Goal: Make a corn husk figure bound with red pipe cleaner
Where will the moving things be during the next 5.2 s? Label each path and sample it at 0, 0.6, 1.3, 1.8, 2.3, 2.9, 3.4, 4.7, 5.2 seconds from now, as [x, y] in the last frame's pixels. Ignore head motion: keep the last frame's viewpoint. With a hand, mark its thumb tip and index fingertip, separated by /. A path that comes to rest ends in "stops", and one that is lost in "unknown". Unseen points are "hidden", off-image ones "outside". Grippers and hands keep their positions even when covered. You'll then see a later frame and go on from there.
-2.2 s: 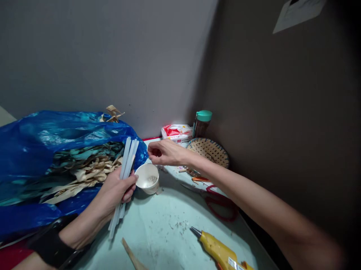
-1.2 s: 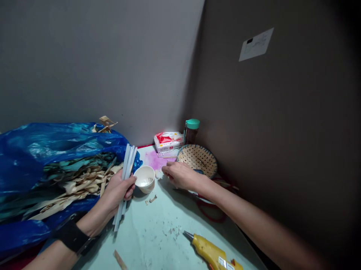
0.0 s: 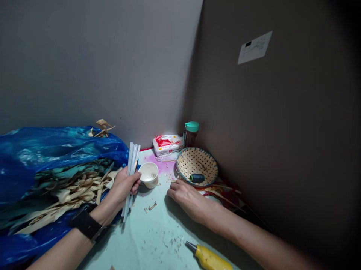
bundle of hot glue sticks: [130, 181] [139, 183] [128, 176] [130, 175] [130, 174] [135, 171] [126, 178] stops
white paper cup: [149, 175] [158, 178] [145, 171] [146, 170] [146, 170] [152, 172] [144, 173] stops
left hand: [145, 173]/[138, 173] [154, 175]/[148, 174] [141, 168]/[134, 168] [142, 167]/[135, 167] [142, 166]/[136, 166] [146, 168]/[142, 166] [140, 171]/[133, 170] stops
right hand: [176, 197]/[173, 202] [161, 161]/[157, 165] [166, 155]/[164, 154] [161, 156]/[160, 157] [161, 158]/[161, 157] [152, 163]/[148, 164] [166, 159]/[165, 161] [157, 161]/[156, 161] [160, 162]/[157, 162]

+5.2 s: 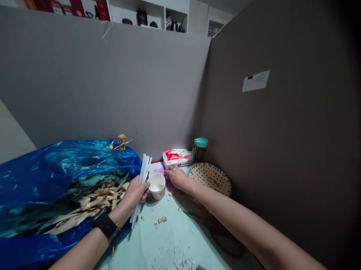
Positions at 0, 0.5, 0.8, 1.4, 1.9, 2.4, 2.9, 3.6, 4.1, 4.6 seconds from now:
bundle of hot glue sticks: [141, 190] [142, 189] [147, 190] [134, 199] [134, 198] [135, 197] [140, 196] [143, 198] [156, 178] [159, 190]
white paper cup: [157, 186] [159, 187] [164, 189] [152, 194] [153, 193] [155, 193] [157, 193] [162, 194] stops
woven bamboo basket: [210, 181] [210, 181] [210, 181] [210, 181] [210, 181] [210, 181] [210, 181] [210, 181] [210, 181] [210, 188]
left hand: [153, 184]/[148, 182] [153, 185]/[149, 182] [158, 186]/[154, 183] [148, 190]/[141, 189] [149, 189]/[142, 189] [151, 190]/[144, 189] [153, 189]/[147, 188] [158, 186]/[152, 190] [175, 172]/[168, 174] [174, 175]/[169, 181]
right hand: [170, 175]/[167, 175] [173, 178]/[170, 177] [167, 179]/[163, 177] [178, 169]/[174, 170] [172, 184]/[172, 183] [172, 189]/[168, 190] [173, 180]/[169, 182] [168, 172]/[163, 175] [163, 142]/[157, 138] [210, 202]/[212, 199]

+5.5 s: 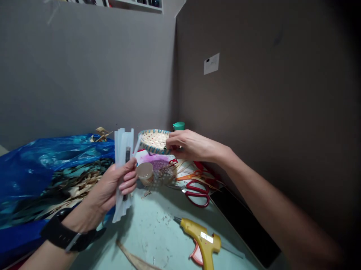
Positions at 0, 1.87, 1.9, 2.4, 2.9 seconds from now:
bundle of hot glue sticks: [124, 173] [126, 165] [126, 165] [126, 167] [122, 168]
woven bamboo basket: [157, 141] [140, 151] [140, 151] [140, 152] [143, 155]
right hand: [174, 151]/[174, 155] [172, 163]/[171, 164] [172, 163]/[171, 164] [174, 160]/[170, 162] [161, 153]/[158, 154]

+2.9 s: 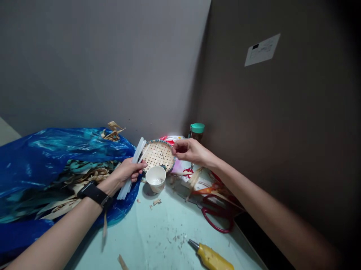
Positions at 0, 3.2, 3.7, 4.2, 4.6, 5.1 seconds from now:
bundle of hot glue sticks: [131, 169] [140, 214] [142, 199] [148, 162] [154, 168] [155, 169]
white paper cup: [156, 179] [170, 223] [158, 210] [157, 175] [161, 180] [163, 180]
woven bamboo basket: [157, 157] [179, 230] stops
dark thread spool: [162, 167] [180, 247] stops
left hand: [150, 164]/[145, 163] [158, 220]/[157, 217] [148, 216]/[146, 208] [152, 180]/[151, 174] [157, 182]/[154, 180] [156, 184]/[154, 182]
right hand: [177, 158]/[174, 158] [183, 206]/[171, 186] [187, 164]/[177, 162] [181, 177]/[173, 178] [178, 179]/[173, 182] [184, 170]/[180, 172]

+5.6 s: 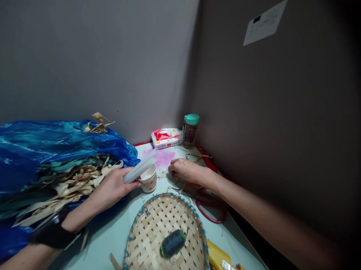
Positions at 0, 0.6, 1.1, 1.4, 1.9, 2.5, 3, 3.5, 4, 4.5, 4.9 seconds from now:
bundle of hot glue sticks: [140, 167] [151, 169] [146, 175] [147, 173] [142, 173] [144, 174] [146, 170] [142, 169] [143, 166] [136, 165] [137, 166]
left hand: [142, 183]/[142, 179] [151, 181]/[146, 184] [148, 186]/[147, 187] [147, 186]/[147, 187] [146, 182]/[145, 182] [149, 182]/[145, 184] [148, 182]/[148, 181] [148, 181]/[146, 180] [149, 178]/[145, 178] [140, 179]/[137, 178] [143, 182]/[138, 182]
right hand: [177, 173]/[173, 176] [175, 174]/[171, 178] [161, 166]/[157, 163] [161, 169]/[155, 170] [182, 153]/[179, 153] [181, 165]/[180, 165] [176, 151]/[174, 151] [176, 154]/[175, 156] [169, 153]/[169, 153] [177, 159]/[174, 163] [179, 176]/[179, 175]

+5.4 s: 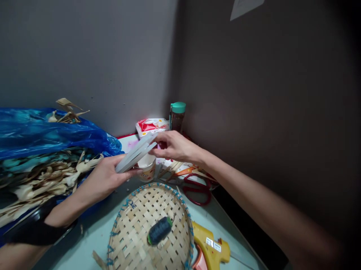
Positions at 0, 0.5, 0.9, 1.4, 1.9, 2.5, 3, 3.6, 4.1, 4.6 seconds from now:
bundle of hot glue sticks: [136, 153] [117, 152] [120, 155] [140, 156] [141, 155] [138, 154] [139, 153] [144, 152] [137, 151] [132, 147]
white paper cup: [147, 168] [131, 165] [134, 167] [149, 168] [149, 168] [148, 167] [148, 166] [152, 166] [147, 164] [143, 158]
small red scissors: [170, 156] [170, 156] [168, 152] [182, 147] [194, 166] stops
pale corn husk strip: hidden hidden hidden [172, 182] [179, 207] stops
left hand: [140, 171]/[137, 170] [127, 170]/[121, 169] [128, 171]/[125, 169] [146, 171]/[140, 172] [147, 171]/[141, 172] [144, 169]/[139, 169] [144, 169]/[142, 167] [150, 167]/[146, 167] [145, 166]/[139, 167] [139, 162]/[134, 163]
right hand: [152, 152]/[151, 152] [172, 152]/[169, 153] [173, 153]/[169, 150] [185, 151]/[180, 149] [179, 149]/[173, 149] [180, 159]/[179, 161] [175, 157]/[174, 158] [173, 148]/[167, 148] [167, 144]/[165, 145] [172, 142]/[166, 142]

